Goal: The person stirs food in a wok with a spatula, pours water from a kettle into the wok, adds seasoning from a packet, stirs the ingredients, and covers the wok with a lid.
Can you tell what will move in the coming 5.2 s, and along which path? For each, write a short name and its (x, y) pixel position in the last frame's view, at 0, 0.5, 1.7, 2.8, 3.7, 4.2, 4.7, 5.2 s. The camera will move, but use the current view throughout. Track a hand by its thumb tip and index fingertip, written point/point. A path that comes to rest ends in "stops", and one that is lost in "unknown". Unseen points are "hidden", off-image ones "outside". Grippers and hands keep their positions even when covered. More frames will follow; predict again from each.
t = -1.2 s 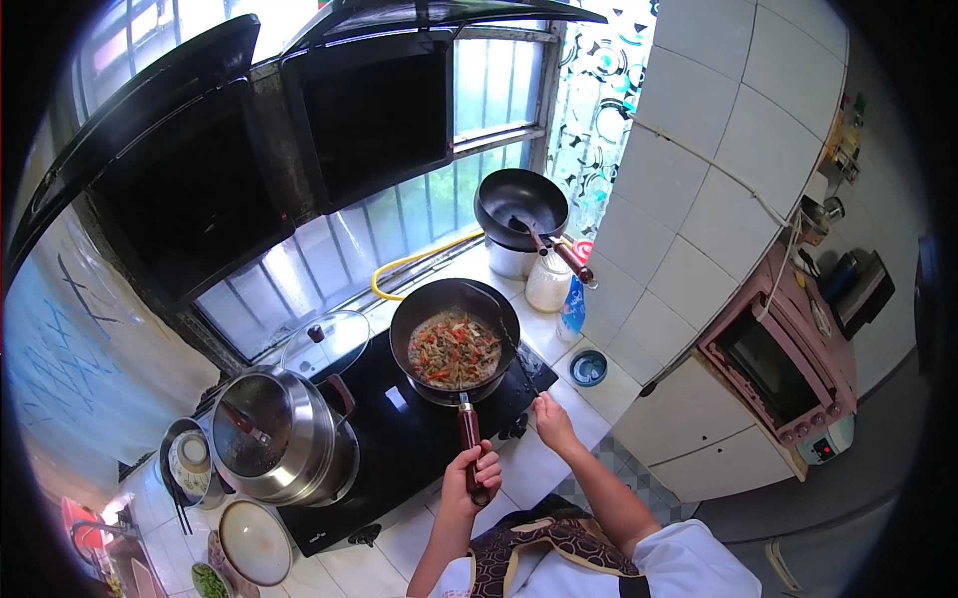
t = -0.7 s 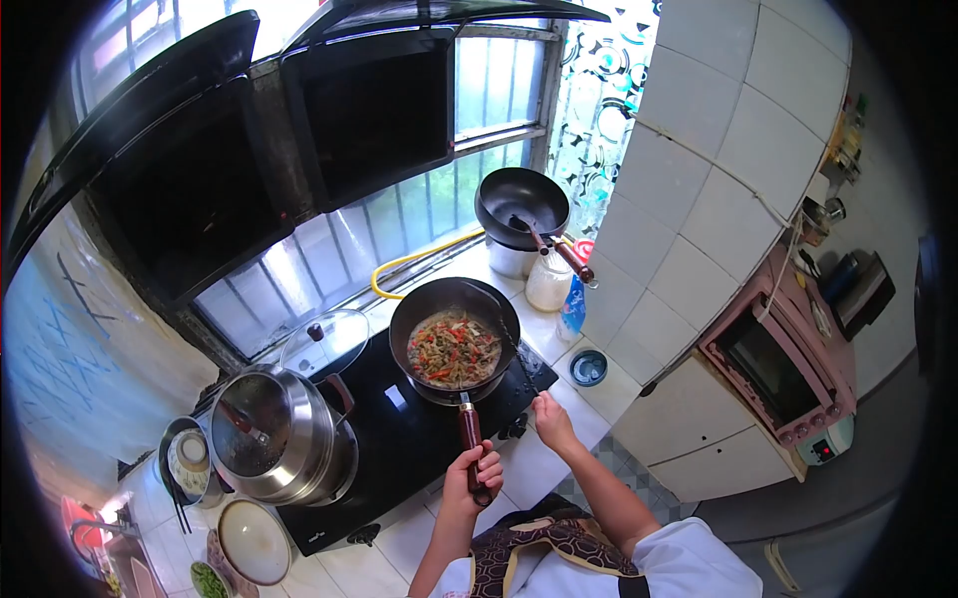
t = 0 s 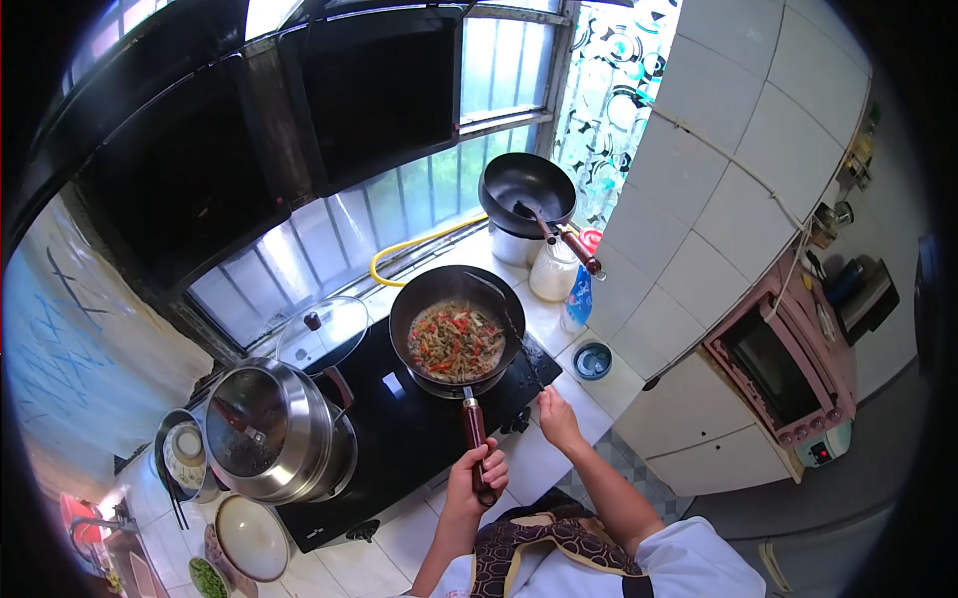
long-handled metal spatula: (515, 330) (517, 332) hidden (504, 332) (524, 336) (532, 328) (566, 345) (604, 378)
glass lid with dark knob: (322, 333) (322, 333) (322, 333) (322, 333) (322, 337) (311, 319) (406, 283) (463, 320)
left hand: (482, 447)/(493, 444) (480, 446)/(492, 444) (473, 445)/(487, 444) (449, 428)/(434, 413) (323, 324)/(315, 319) (303, 306)/(300, 302) (393, 266)/(395, 260) (460, 317)/(463, 299)

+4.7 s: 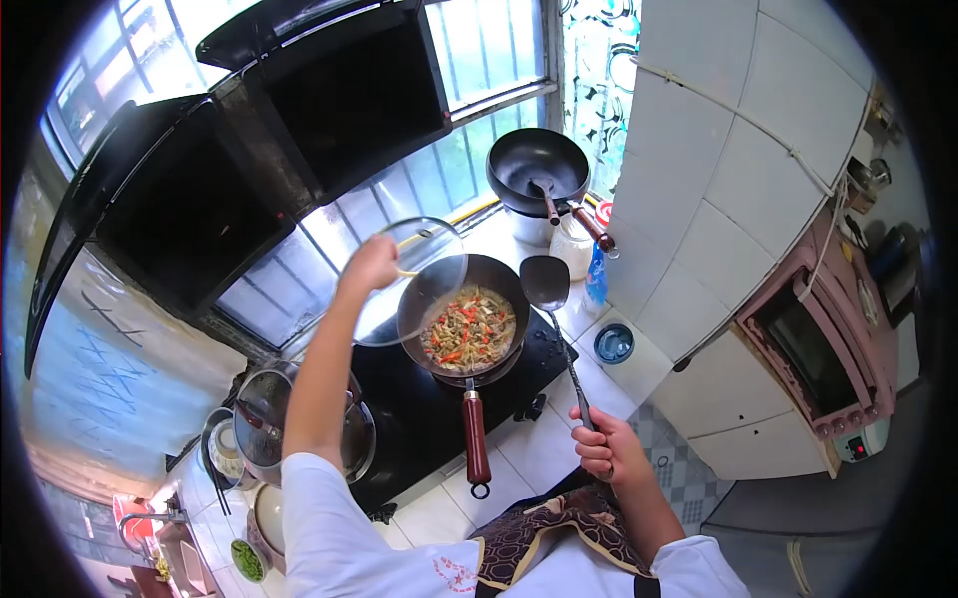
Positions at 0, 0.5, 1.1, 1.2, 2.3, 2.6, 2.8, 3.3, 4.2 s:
long-handled metal spatula: (560, 336) (605, 371) (599, 375) (600, 377) (591, 383) (591, 380) (592, 381) (615, 375) (623, 403)
glass lid with dark knob: (400, 281) (461, 311) stops
left hand: (388, 265)/(391, 259) (461, 308)/(463, 290) (467, 318)/(464, 295) (464, 317)/(463, 295) (445, 398)/(433, 371) (448, 463)/(441, 448) (461, 467)/(456, 451) (463, 449)/(471, 436) (478, 440)/(476, 430)
right hand: (595, 408)/(578, 416) (625, 436)/(615, 441) (618, 436)/(608, 442) (618, 436)/(608, 442) (612, 445)/(601, 453) (610, 444)/(601, 451) (613, 442)/(603, 451) (632, 440)/(627, 444) (630, 471)/(629, 470)

